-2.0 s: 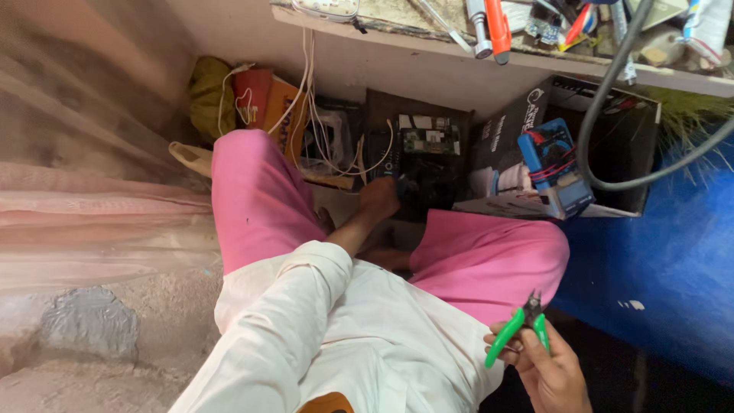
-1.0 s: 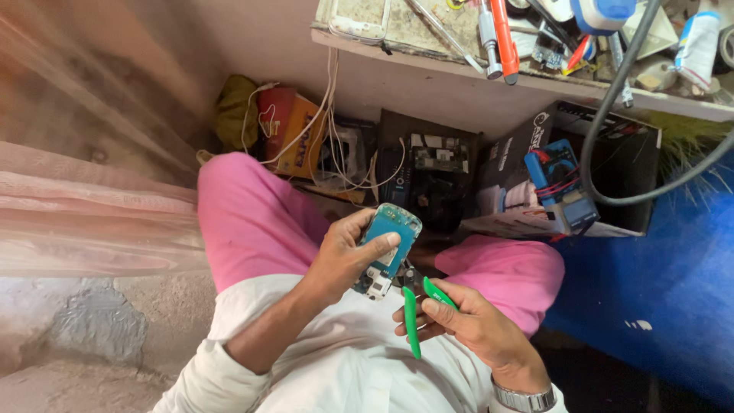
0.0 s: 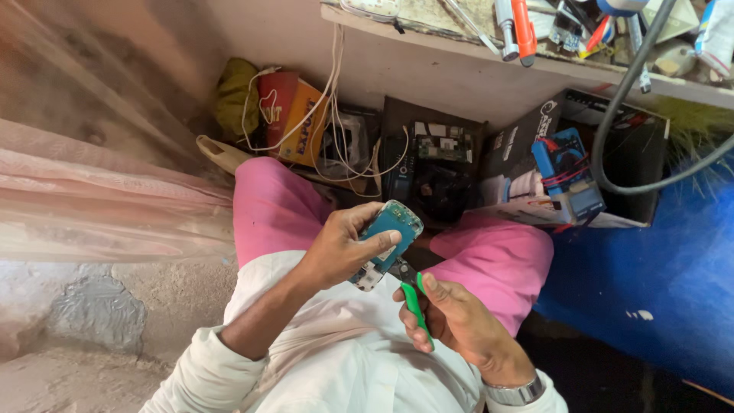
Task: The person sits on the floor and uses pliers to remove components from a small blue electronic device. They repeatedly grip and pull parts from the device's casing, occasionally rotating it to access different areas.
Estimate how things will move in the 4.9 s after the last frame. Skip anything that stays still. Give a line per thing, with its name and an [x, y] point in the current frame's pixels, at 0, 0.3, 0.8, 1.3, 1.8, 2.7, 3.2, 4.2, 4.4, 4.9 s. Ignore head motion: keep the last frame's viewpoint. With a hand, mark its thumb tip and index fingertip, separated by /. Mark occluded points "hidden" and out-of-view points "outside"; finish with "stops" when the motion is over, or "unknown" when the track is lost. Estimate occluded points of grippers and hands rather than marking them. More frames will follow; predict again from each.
green-handled cutting pliers: [413, 291] [412, 322] [418, 307] [412, 311] [407, 308] [408, 307] [399, 306] stops
opened phone with blue circuit board: [383, 243] [377, 276] [377, 254] stops
left hand: [397, 238]/[402, 225] [396, 283]/[414, 269] [394, 250]/[409, 237] [397, 249]/[411, 236] [400, 248]/[409, 240] [389, 249]/[398, 235] [387, 245]/[397, 229] [387, 242]/[395, 225] [386, 240]/[394, 223] [390, 246]/[398, 230]
right hand: [431, 271]/[398, 301] [410, 304]/[404, 338] [438, 295]/[408, 319] [434, 301]/[400, 314] [425, 297]/[391, 311] [427, 298]/[399, 318] [419, 299]/[389, 312] [417, 296]/[385, 306] [416, 296]/[383, 308] [416, 297]/[391, 314]

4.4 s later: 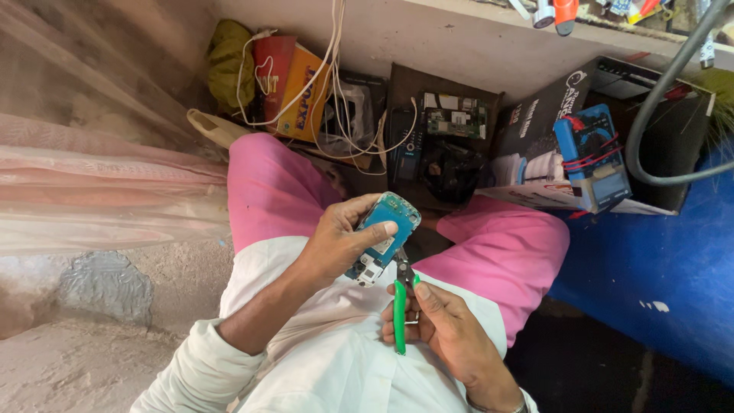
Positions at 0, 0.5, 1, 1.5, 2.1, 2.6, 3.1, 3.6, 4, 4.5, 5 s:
green-handled cutting pliers: [405, 289] [409, 291] [420, 321] [407, 297] [414, 306] [421, 309] [412, 295] [425, 322] [443, 281] [445, 251] [438, 254]
opened phone with blue circuit board: [381, 237] [383, 240] [381, 269] [376, 243] [381, 253] [379, 247] [385, 245] [380, 283] [378, 244] [393, 241] [396, 241]
left hand: [393, 227]/[403, 208] [397, 233]/[407, 215] [399, 276]/[418, 265] [388, 233]/[398, 214] [402, 250]/[416, 230] [400, 239]/[415, 222] [397, 234]/[405, 205] [399, 286]/[418, 274] [393, 236]/[398, 204] [401, 243]/[402, 206] [408, 243]/[408, 206]
right hand: [424, 284]/[389, 295] [424, 285]/[397, 302] [426, 305]/[421, 337] [427, 289]/[397, 308] [419, 295]/[405, 315] [437, 298]/[417, 325] [432, 288]/[402, 305] [427, 319]/[429, 341] [439, 298]/[421, 275] [406, 259]/[421, 249] [410, 257]/[428, 239]

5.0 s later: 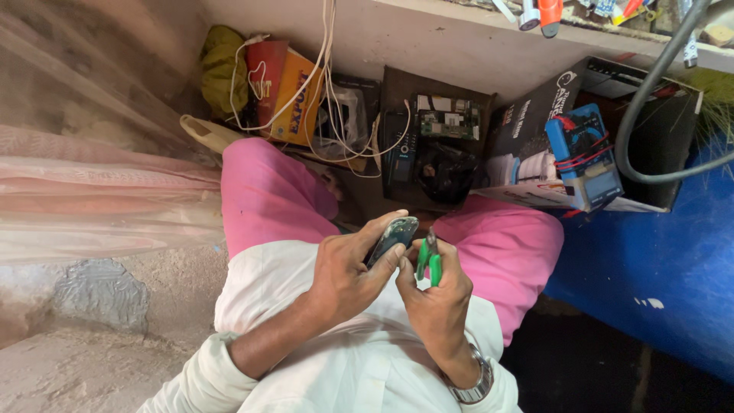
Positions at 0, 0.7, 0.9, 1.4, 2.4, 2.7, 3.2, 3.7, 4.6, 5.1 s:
green-handled cutting pliers: [430, 257] [426, 256] [421, 256] [416, 253] [420, 251] [421, 251] [420, 247] [419, 249] [462, 217] [434, 258]
opened phone with blue circuit board: [388, 245] [383, 248] [382, 251] [379, 250] [379, 248] [383, 246] [380, 246] [377, 250] [386, 211] [383, 203]
left hand: [400, 247]/[399, 211] [394, 243]/[397, 210] [394, 243]/[396, 209] [390, 245]/[390, 212] [391, 243]/[390, 209] [395, 243]/[393, 208] [392, 241]/[392, 207] [384, 239]/[386, 210] [390, 193]/[396, 184] [383, 194]/[392, 187]
right hand: [403, 261]/[420, 242] [398, 260]/[418, 243] [396, 262]/[416, 241] [393, 261]/[411, 240] [395, 258]/[415, 241] [397, 256]/[416, 238] [396, 254]/[415, 235] [392, 257]/[415, 238] [436, 220]/[448, 210] [424, 269]/[415, 256]

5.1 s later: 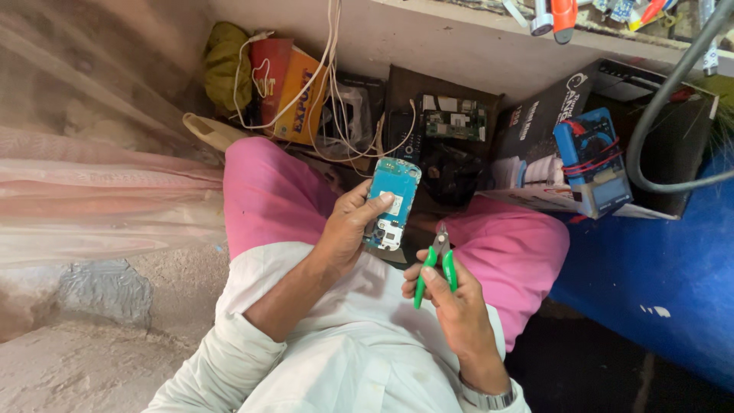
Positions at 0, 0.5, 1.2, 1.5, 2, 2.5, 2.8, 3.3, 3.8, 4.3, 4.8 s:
green-handled cutting pliers: [439, 260] [450, 260] [458, 266] [470, 247] [443, 245] [392, 296] [385, 293] [382, 291] [382, 293] [394, 305] [388, 304]
opened phone with blue circuit board: [389, 204] [390, 210] [389, 232] [394, 248] [383, 223] [360, 198] [364, 199] [366, 200] [367, 201] [389, 224] [366, 206]
left hand: [389, 195]/[398, 188] [390, 199]/[398, 193] [393, 235]/[397, 205] [397, 254]/[407, 227] [388, 238]/[383, 179] [358, 188]/[385, 161] [362, 190]/[391, 162] [365, 194]/[394, 164] [367, 197]/[395, 166] [389, 222]/[423, 214] [365, 201]/[391, 170]
right hand: [429, 271]/[420, 258] [445, 270]/[432, 259] [464, 270]/[442, 267] [463, 267]/[451, 246] [421, 256]/[424, 245] [402, 297]/[376, 294] [395, 290]/[367, 290] [392, 289]/[363, 291] [392, 290]/[363, 292] [393, 297]/[387, 321] [398, 301]/[370, 309]

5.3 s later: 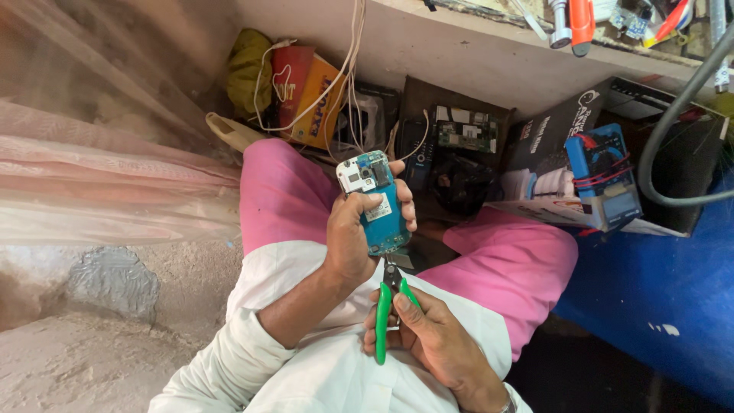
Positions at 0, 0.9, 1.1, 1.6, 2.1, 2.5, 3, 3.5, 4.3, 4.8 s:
green-handled cutting pliers: [392, 298] [390, 297] [390, 297] [395, 299] [409, 311] [394, 300] [393, 298] [392, 299] [410, 311] [393, 303]
opened phone with blue circuit board: [374, 203] [369, 202] [369, 202] [375, 206] [385, 223] [364, 207] [365, 207] [364, 207] [387, 223] [364, 210]
left hand: [375, 198]/[397, 164] [371, 199]/[392, 163] [371, 200]/[392, 163] [380, 204]/[405, 172] [389, 218]/[416, 198] [366, 204]/[383, 166] [366, 205]/[382, 165] [364, 205]/[380, 165] [389, 219]/[418, 194] [362, 209]/[382, 168]
right hand: [404, 295]/[373, 301] [404, 292]/[372, 300] [404, 291]/[372, 301] [401, 291]/[383, 312] [413, 308]/[397, 326] [406, 298]/[376, 309] [405, 296]/[375, 304] [401, 295]/[374, 304] [413, 309]/[399, 328] [403, 300]/[376, 312]

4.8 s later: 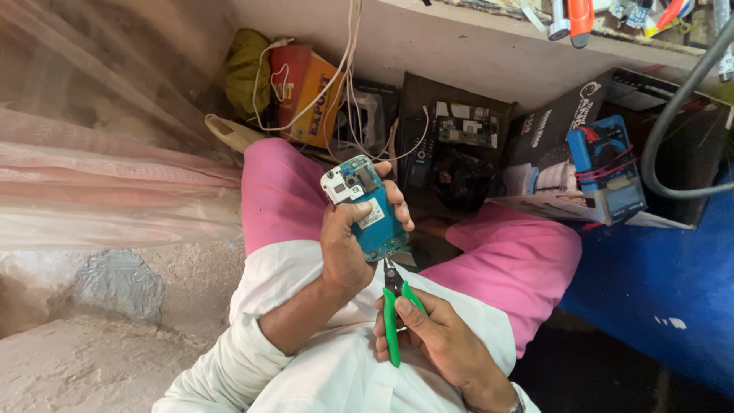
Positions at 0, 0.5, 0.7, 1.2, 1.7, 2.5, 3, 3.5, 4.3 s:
green-handled cutting pliers: [396, 302] [395, 299] [395, 299] [394, 298] [404, 302] [399, 300] [400, 296] [432, 314] [400, 301]
opened phone with blue circuit board: [366, 209] [364, 207] [364, 207] [361, 207] [382, 212] [371, 202] [370, 205] [421, 240] [367, 212]
left hand: [364, 207]/[384, 166] [365, 206]/[381, 165] [365, 207]/[381, 164] [363, 207]/[379, 164] [388, 206]/[417, 181] [378, 201]/[392, 162] [377, 204]/[387, 163] [432, 234]/[459, 230] [372, 205]/[381, 167]
right hand: [405, 300]/[378, 312] [406, 296]/[379, 309] [406, 295]/[380, 309] [404, 294]/[376, 306] [406, 297]/[396, 316] [411, 294]/[382, 306] [408, 291]/[384, 305] [430, 311]/[429, 333] [410, 297]/[381, 307]

